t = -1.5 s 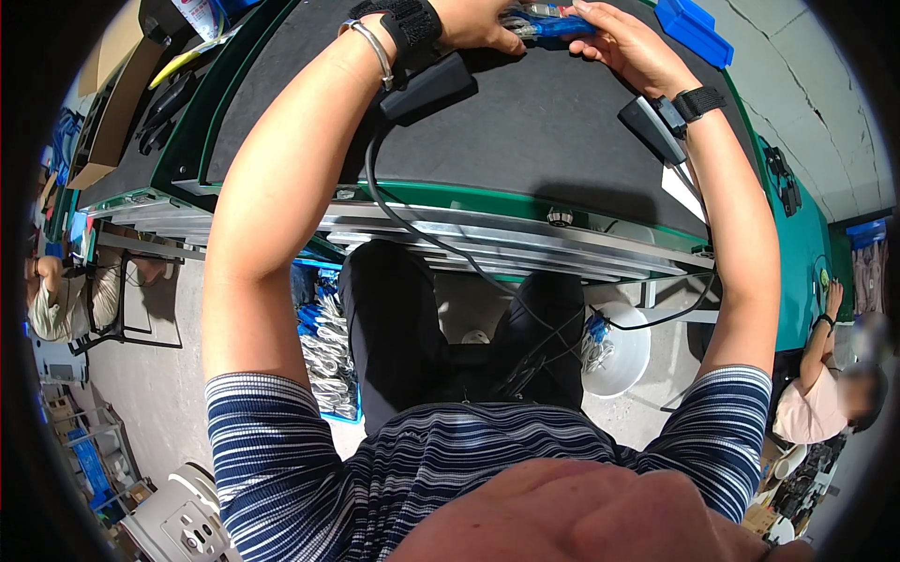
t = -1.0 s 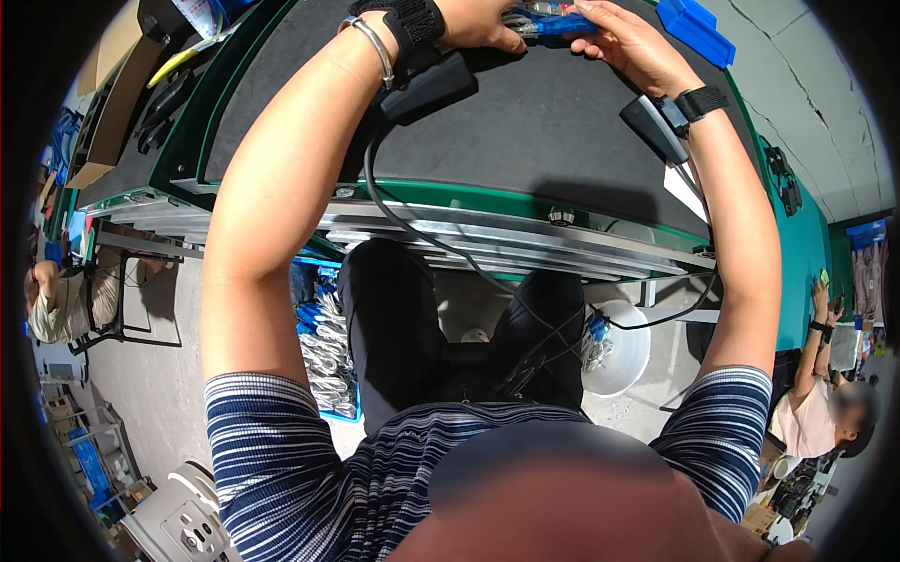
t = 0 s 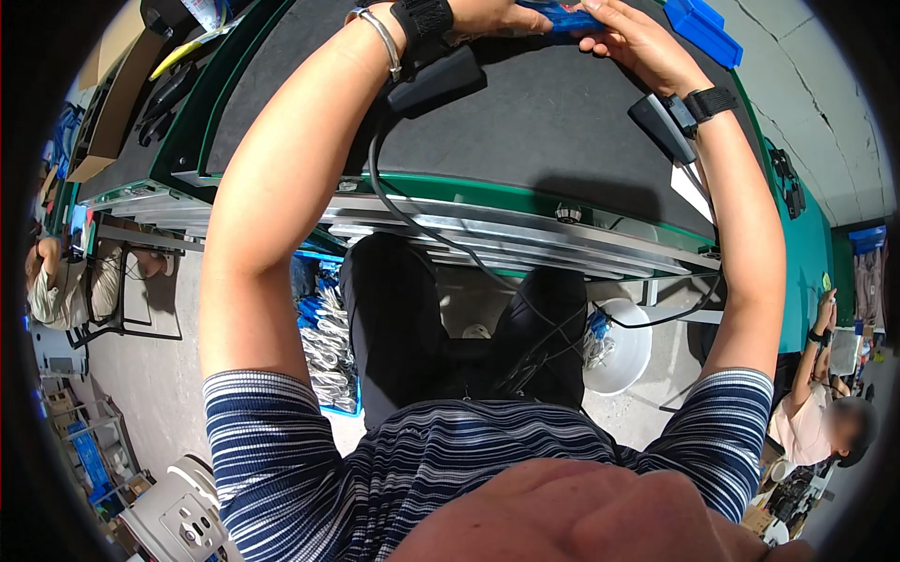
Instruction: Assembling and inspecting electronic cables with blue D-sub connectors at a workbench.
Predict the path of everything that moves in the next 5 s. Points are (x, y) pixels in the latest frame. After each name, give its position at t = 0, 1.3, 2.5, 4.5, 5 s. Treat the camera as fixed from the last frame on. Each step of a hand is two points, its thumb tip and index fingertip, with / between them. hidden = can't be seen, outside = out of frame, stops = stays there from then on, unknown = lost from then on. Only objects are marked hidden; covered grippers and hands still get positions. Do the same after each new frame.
left hand: (541, 29)/outside (515, 34)/outside (523, 42)/outside (523, 47)/(528, 1) (525, 47)/(527, 6)
right hand: (589, 1)/(576, 12) (572, 13)/(567, 11) stops

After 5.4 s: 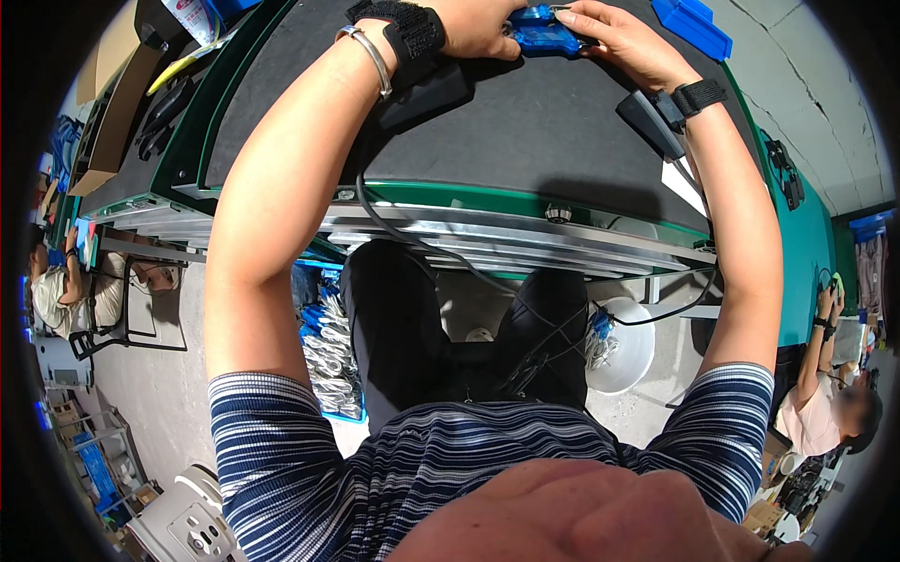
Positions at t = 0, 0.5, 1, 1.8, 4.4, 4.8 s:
left hand: (509, 49)/(503, 16) (513, 47)/(506, 16) (515, 49)/(507, 23) (504, 53)/(500, 4) (437, 156)/(442, 98) (411, 125)/(413, 97)
right hand: (559, 14)/(551, 20) (562, 17)/(556, 25) (566, 21)/(557, 25) (569, 7)/(561, 3) outside unknown

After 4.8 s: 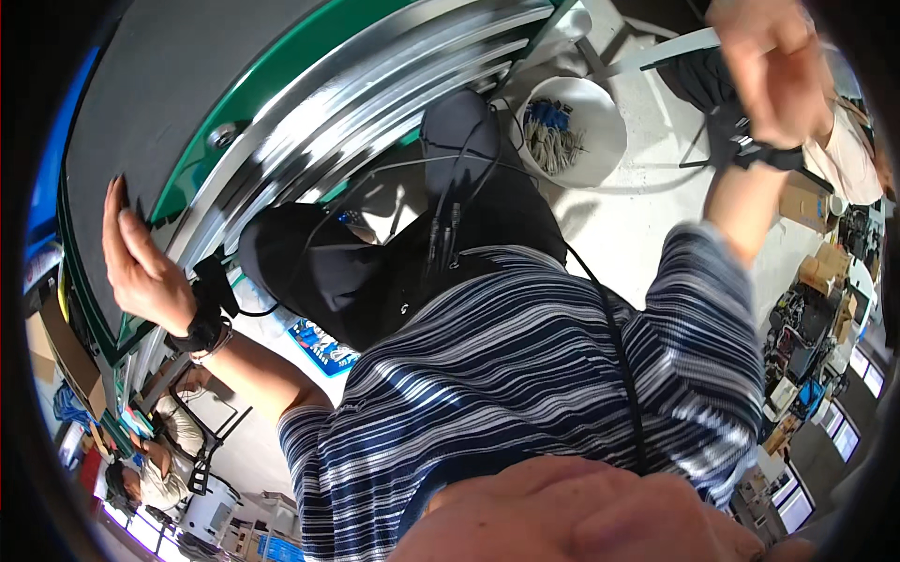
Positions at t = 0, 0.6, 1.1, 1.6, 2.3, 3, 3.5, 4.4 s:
coiled silver cable with blue connectors: hidden hidden hidden (537, 140) hidden outside hidden hidden
coiled silver cable with blue connectors: hidden hidden hidden (539, 148) hidden (130, 35) hidden hidden
left hand: (120, 210)/(116, 183) (103, 235)/(95, 196) (100, 249)/(88, 218) (136, 182)/(122, 147) unknown

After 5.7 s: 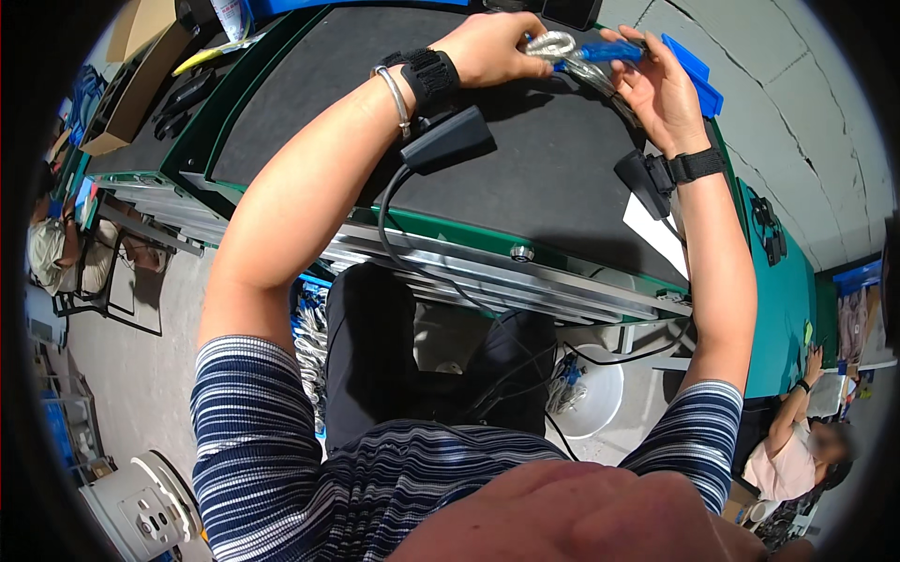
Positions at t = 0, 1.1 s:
coiled silver cable with blue connectors: (565, 49) (536, 73)
left hand: (551, 71)/(538, 35) (183, 130)/outside
right hand: (649, 34)/(621, 32) (608, 42)/(588, 57)

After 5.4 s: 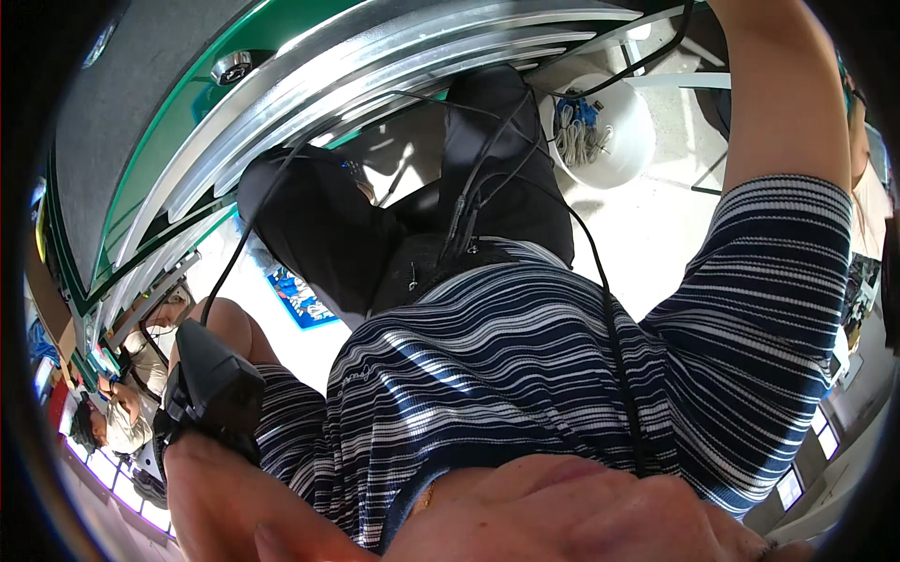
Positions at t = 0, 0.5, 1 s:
left hand: outside outside (249, 154)/(199, 126)

